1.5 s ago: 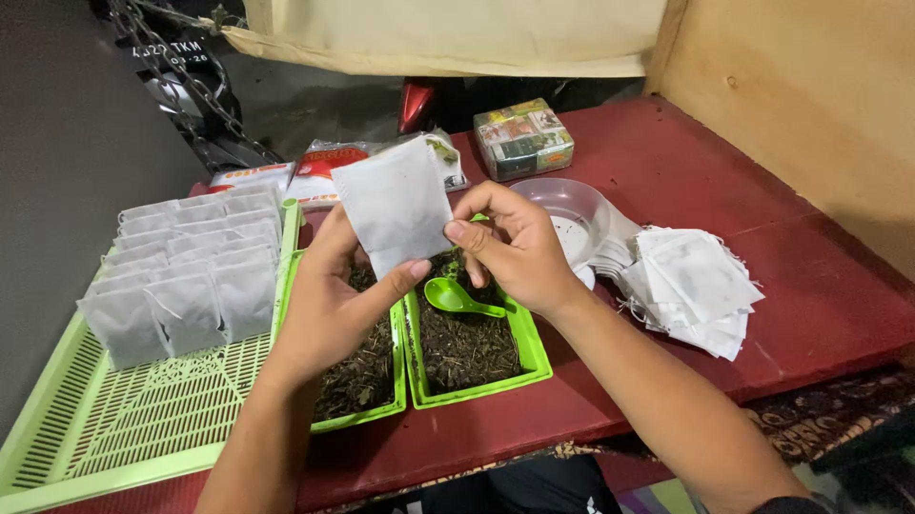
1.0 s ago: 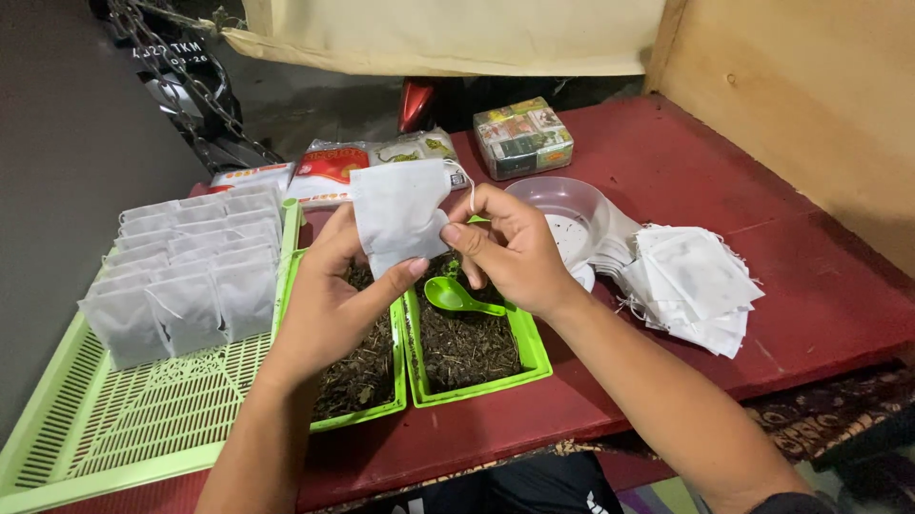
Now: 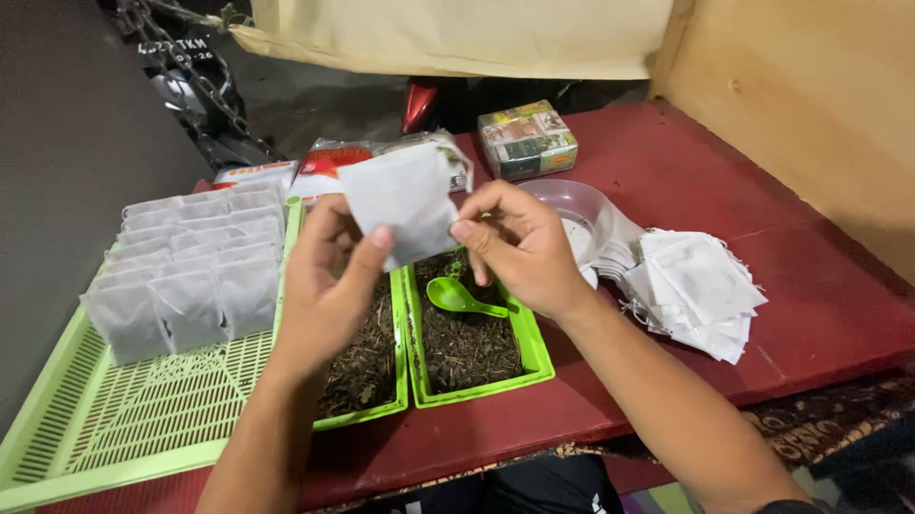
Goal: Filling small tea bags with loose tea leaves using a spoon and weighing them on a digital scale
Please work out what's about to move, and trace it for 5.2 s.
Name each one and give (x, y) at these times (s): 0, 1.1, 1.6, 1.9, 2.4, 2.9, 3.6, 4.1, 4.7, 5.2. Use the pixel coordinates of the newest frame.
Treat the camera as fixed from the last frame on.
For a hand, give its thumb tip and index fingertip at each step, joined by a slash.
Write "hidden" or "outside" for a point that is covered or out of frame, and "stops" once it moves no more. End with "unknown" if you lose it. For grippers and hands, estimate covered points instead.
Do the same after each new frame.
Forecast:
white drawstring tea bag: (402, 201) (423, 221) (410, 207) (374, 191) (366, 189) (374, 178) (387, 183) (404, 195) (416, 241) (427, 251)
green plastic spoon: (460, 298) (460, 298) (460, 298) (460, 298) (454, 294) (446, 239) (448, 293) (463, 271) (518, 212) (505, 213)
left hand: (383, 229)/(390, 209) (435, 271)/(402, 211) (422, 257)/(415, 220) (398, 238)/(380, 202) (381, 237)/(362, 214) (373, 226)/(362, 209) (379, 226)/(374, 211) (382, 228)/(368, 186) (372, 246)/(392, 210) (387, 254)/(410, 220)
right hand: (460, 224)/(459, 219) (461, 216)/(473, 220) (470, 209)/(468, 213) (475, 307)/(496, 283) (472, 305)/(475, 293) (464, 246)/(467, 232) (474, 276)/(465, 281) (478, 234)/(480, 235) (553, 153)/(548, 161) (530, 161)/(527, 168)

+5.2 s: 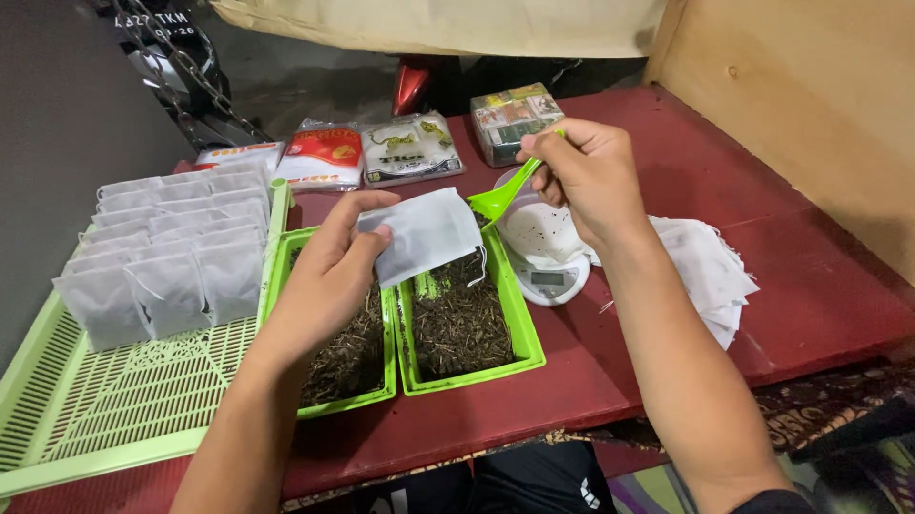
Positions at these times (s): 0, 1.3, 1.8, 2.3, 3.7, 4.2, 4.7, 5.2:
white drawstring tea bag: (420, 236) (403, 205) (393, 198) (420, 210) (401, 239) (396, 250) stops
green plastic spoon: (503, 196) (489, 181) (449, 295) stops
left hand: (378, 238)/(402, 203) (401, 246)/(396, 223) (399, 243)/(408, 210) (415, 237)/(428, 207) (428, 278)/(418, 228) (416, 270)/(408, 261) (412, 266)/(405, 262) (406, 266)/(408, 262)
right hand: (529, 143)/(525, 150) (523, 152)/(516, 156) (465, 228)/(465, 229) (457, 205)/(470, 212) (427, 245)/(430, 249) (424, 250)/(431, 254) (424, 244)/(435, 249) (447, 223)/(450, 224)

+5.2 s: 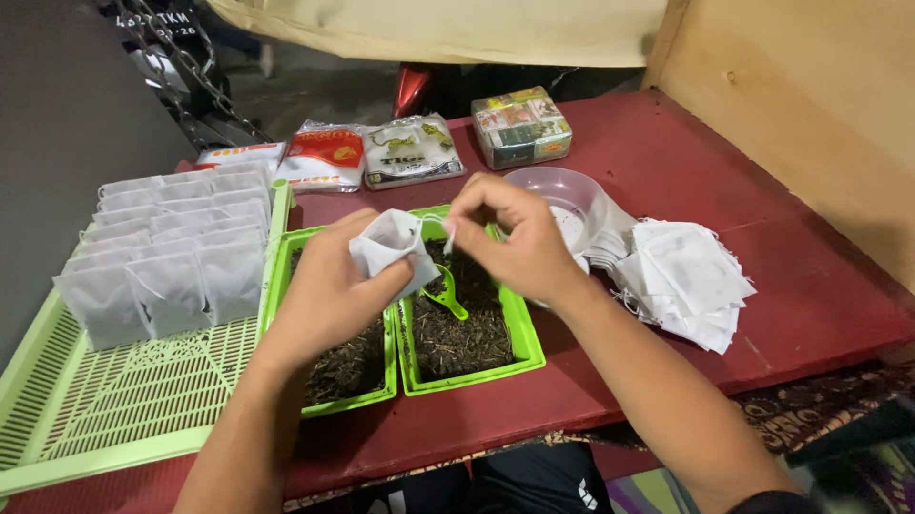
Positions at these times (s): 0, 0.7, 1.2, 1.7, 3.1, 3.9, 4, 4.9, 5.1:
white drawstring tea bag: (395, 251) (400, 238) (401, 257) (414, 253) (417, 229) (435, 211) (434, 209) (414, 212) (413, 219)
left hand: (404, 267)/(407, 263) (415, 246)/(403, 252) (408, 246)/(406, 252) (382, 257)/(401, 234) (409, 226)/(395, 227) (412, 250)/(394, 235) (411, 248)/(392, 236) (382, 218)/(375, 230) (379, 217)/(377, 229)
right hand: (445, 224)/(448, 226) (439, 218)/(448, 231) (421, 253)/(422, 251) (422, 255)/(407, 249) (423, 239)/(416, 226) (436, 229)/(438, 215) (432, 227)/(435, 217) (421, 217)/(418, 216) (417, 225)/(413, 208)

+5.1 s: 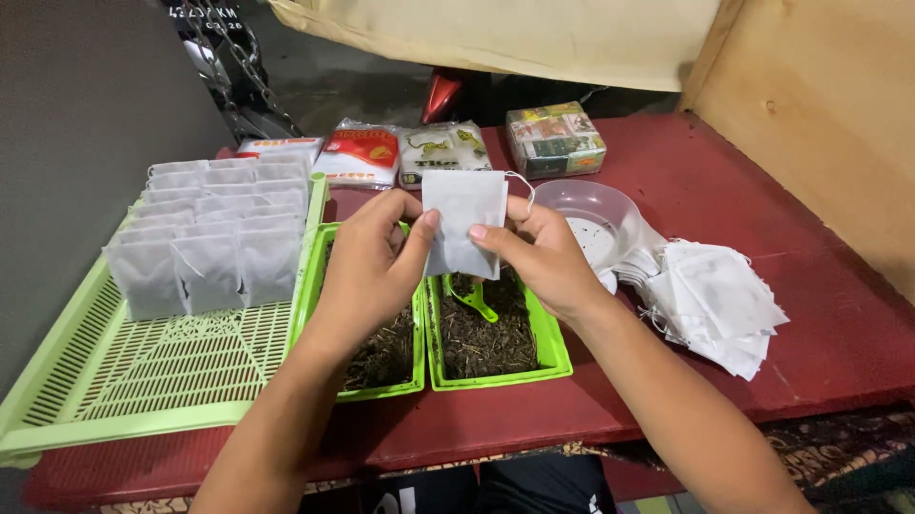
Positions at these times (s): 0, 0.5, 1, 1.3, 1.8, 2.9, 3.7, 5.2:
white drawstring tea bag: (463, 221) (462, 209) (466, 208) (464, 207) (465, 207) (469, 227) (533, 223) (568, 267)
left hand: (432, 216)/(428, 227) (428, 214)/(424, 231) (432, 214)/(428, 227) (431, 211)/(428, 227) (432, 211)/(428, 224) (448, 223)/(443, 224) (505, 209)/(505, 211) (550, 262)/(530, 274)
right hand: (467, 227)/(462, 211) (492, 204)/(493, 203) (497, 197)/(500, 193) (494, 201)/(499, 195) (493, 202)/(498, 198) (488, 211)/(496, 209) (599, 334)/(585, 324) (600, 335)/(590, 310)

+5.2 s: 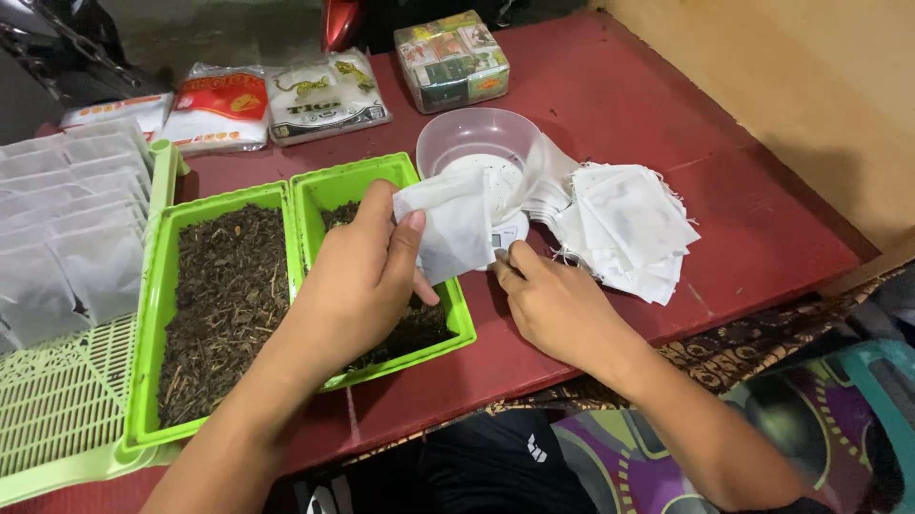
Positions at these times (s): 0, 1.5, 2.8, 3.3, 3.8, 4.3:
white drawstring tea bag: (446, 224) (417, 152) (403, 136) stops
left hand: (422, 223)/(402, 240) (409, 218)/(396, 206) (392, 200)/(364, 202) (392, 206)/(374, 193) (393, 204)/(371, 196) (387, 202)/(368, 184)
right hand: (510, 287)/(498, 261) (433, 184)/(423, 157) (466, 173)/(495, 197) (464, 168)/(488, 192) (465, 166)/(486, 190) (457, 167)/(470, 184)

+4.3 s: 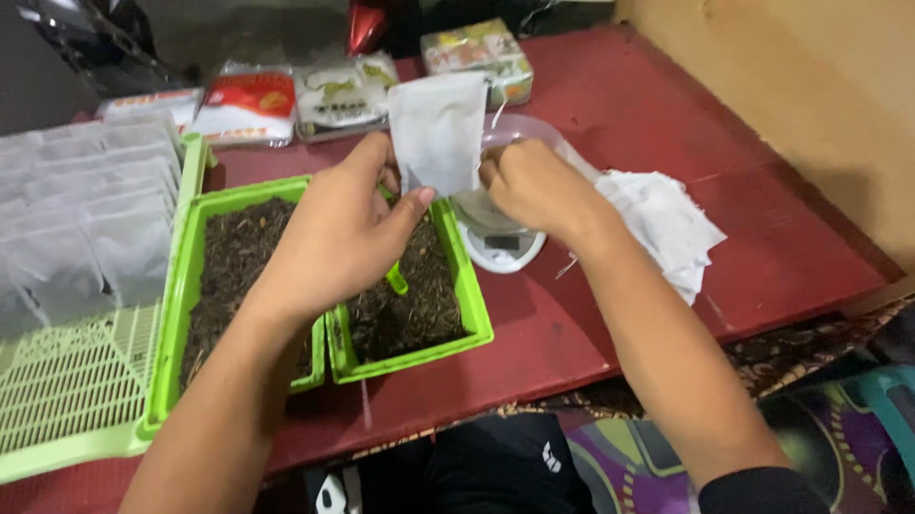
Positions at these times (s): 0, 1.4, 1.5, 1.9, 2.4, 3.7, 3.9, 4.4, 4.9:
white drawstring tea bag: (437, 134) (476, 176) (488, 151) (509, 142) (504, 158) (657, 36) (654, 48) (503, 162) (504, 173)
clear plastic bowl: (503, 168) (503, 168) (503, 168) (503, 168) (503, 168) (513, 111) (467, 53) (391, 12) (377, 36)
left hand: (423, 197)/(405, 179) (450, 164)/(445, 165) (459, 138)/(455, 136) (493, 123)/(484, 116) (481, 135)/(477, 128) (507, 185)/(506, 178) (469, 125)/(452, 111) (401, 78)/(377, 81) (389, 111)/(371, 102)
right hand: (487, 168)/(498, 186) (495, 140)/(503, 137) (503, 118)/(506, 107) (533, 106)/(527, 98) (526, 121)/(521, 126) outside/(705, 16) outside/(709, 19) (528, 114)/(536, 127) (528, 139)/(536, 145)

